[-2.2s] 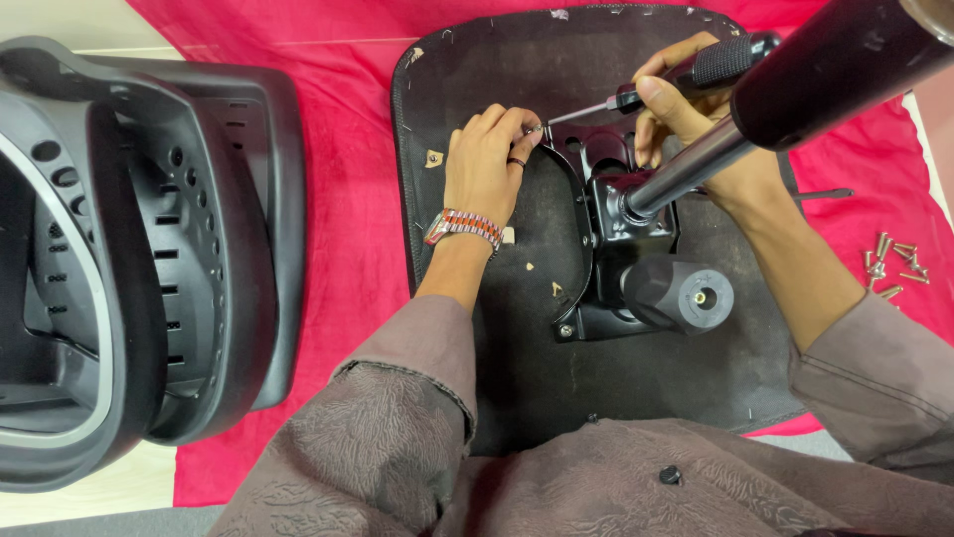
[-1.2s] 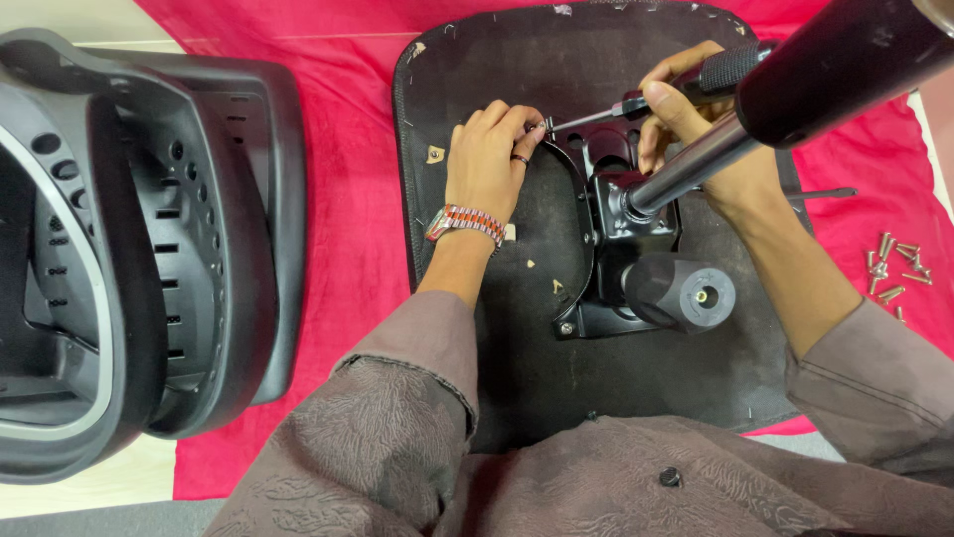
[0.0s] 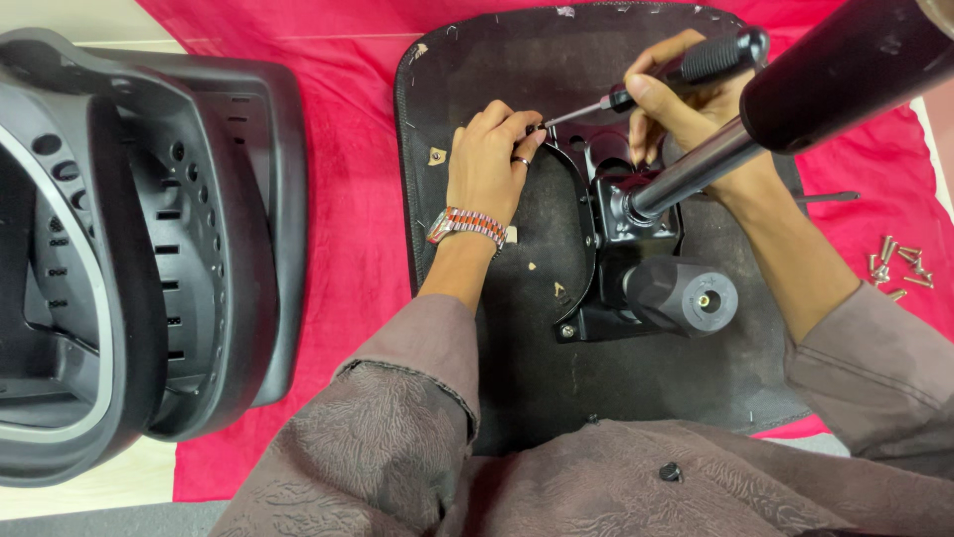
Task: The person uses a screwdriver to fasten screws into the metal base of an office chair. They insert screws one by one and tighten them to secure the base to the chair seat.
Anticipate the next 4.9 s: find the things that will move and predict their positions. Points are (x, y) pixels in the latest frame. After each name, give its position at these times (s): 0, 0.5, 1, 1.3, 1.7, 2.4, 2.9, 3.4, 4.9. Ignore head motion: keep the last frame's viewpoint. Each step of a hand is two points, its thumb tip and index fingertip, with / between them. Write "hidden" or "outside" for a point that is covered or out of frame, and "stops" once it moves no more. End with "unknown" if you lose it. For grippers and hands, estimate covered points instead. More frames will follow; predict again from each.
black-handled screwdriver: (656, 85) (609, 41) (623, 33) (638, 29) (667, 3) (634, 8) outside (627, 20) (901, 310)
silver screw: (538, 128) (540, 122) hidden hidden hidden hidden hidden (545, 106) hidden
left hand: (542, 130)/(539, 121) (517, 100)/(525, 88) (569, 100)/(562, 84) (566, 96)/(565, 74) (672, 25)/outside (660, 27)/outside outside (539, 89)/(547, 75) (542, 114)/(535, 107)
right hand: (635, 81)/(639, 77) (580, 76)/(606, 70) (566, 75)/(591, 44) (594, 77)/(595, 35) (601, 59)/(615, 22) (577, 61)/(592, 10) (594, 49)/(580, 22) (569, 63)/(614, 42) (891, 273)/(877, 283)

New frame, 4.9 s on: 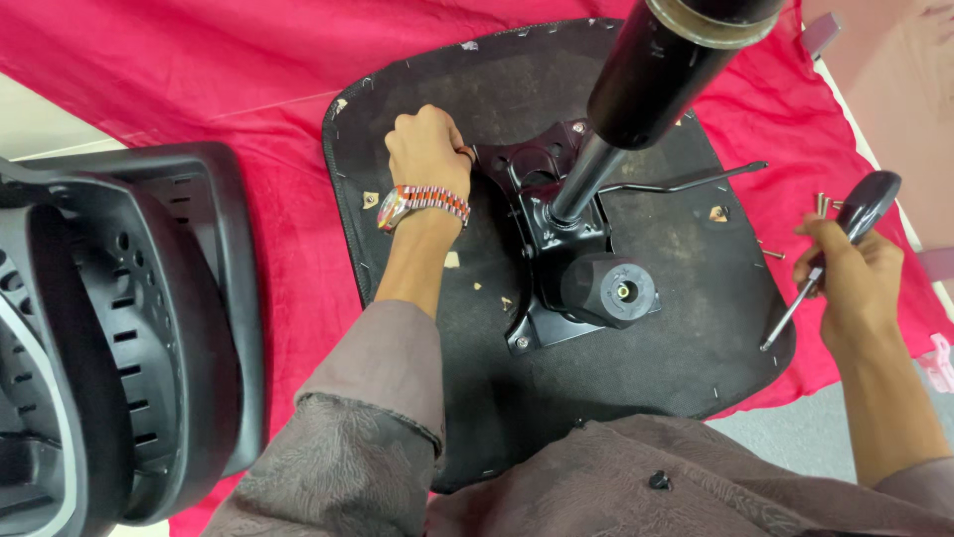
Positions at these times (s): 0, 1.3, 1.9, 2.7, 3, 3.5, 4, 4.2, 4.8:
black-handled screwdriver: (832, 254) (841, 240) (869, 246) (776, 237) (731, 243) (716, 219) (664, 213) (663, 216) (623, 160)
silver screw: hidden hidden (468, 134) (676, 206) hidden hidden hidden hidden (673, 234)
silver screw: hidden hidden (840, 208) (754, 216) (693, 230) (664, 205) (619, 209) (597, 211) (443, 169)
left hand: (461, 152)/(452, 149) (467, 157)/(458, 152) (484, 106)/(469, 111) (665, 220)/(664, 210) (673, 200)/(678, 192) (643, 233)/(632, 203) (608, 233)/(608, 201) (589, 228)/(585, 203) (451, 175)/(441, 172)
right hand: (813, 222)/(805, 233) (815, 250)/(828, 247) (854, 217)/(851, 216) (758, 194)/(752, 206) (707, 217)/(695, 228) (682, 218)/(677, 216) (621, 207)/(629, 218) (618, 206)/(613, 212) (708, 65)/(701, 70)

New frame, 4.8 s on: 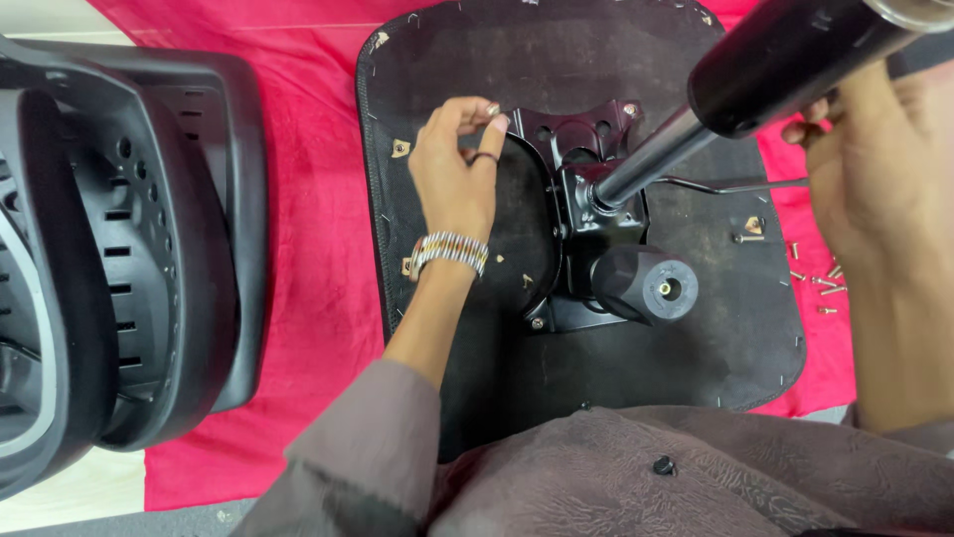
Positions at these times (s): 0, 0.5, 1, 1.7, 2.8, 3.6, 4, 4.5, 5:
black-handled screwdriver: (706, 142) (683, 82) (607, 52) (622, 45) (600, 29) (539, 13) (543, 7) (533, 7) (532, 7)
silver screw: (493, 110) (507, 118) (509, 117) (514, 114) (510, 110) (516, 96) (514, 94) (517, 97) (517, 101)
left hand: (501, 120)/(490, 114) (511, 126)/(502, 119) (515, 124)/(508, 115) (519, 122)/(510, 100) (507, 112)/(504, 87) (519, 92)/(514, 69) (515, 87)/(511, 70) (519, 88)/(509, 76) (516, 95)/(509, 78)
right hand: (842, 49)/(828, 54) (719, 28)/(695, 59) (601, 26)/(607, 31) (617, 21)/(617, 26) (587, 38)/(595, 20) (498, 31)/(520, 21) (547, 39)/(532, 11) (500, 31)/outside (498, 39)/(516, 11)

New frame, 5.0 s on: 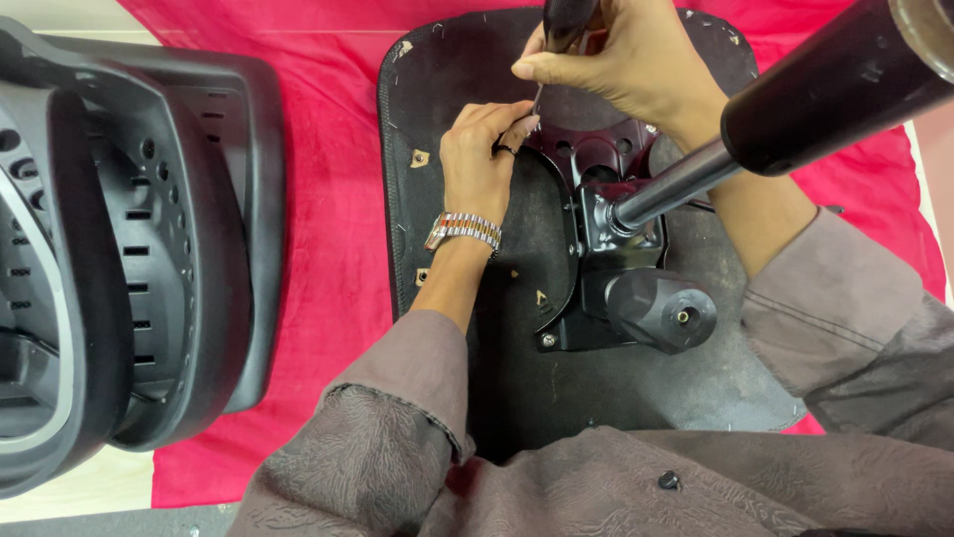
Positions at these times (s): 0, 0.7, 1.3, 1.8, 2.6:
black-handled screwdriver: (556, 37) (573, 52) (584, 41) (617, 46) (621, 32)
left hand: (532, 119)/(527, 102) (536, 129)/(533, 114) (543, 115)/(552, 85) (571, 99)/(571, 82) (571, 94)/(561, 80)
right hand: (521, 67)/(539, 41) (552, 70)/(574, 47) (565, 53)/(584, 24) (581, 77)/(584, 45) (571, 68)/(590, 44)

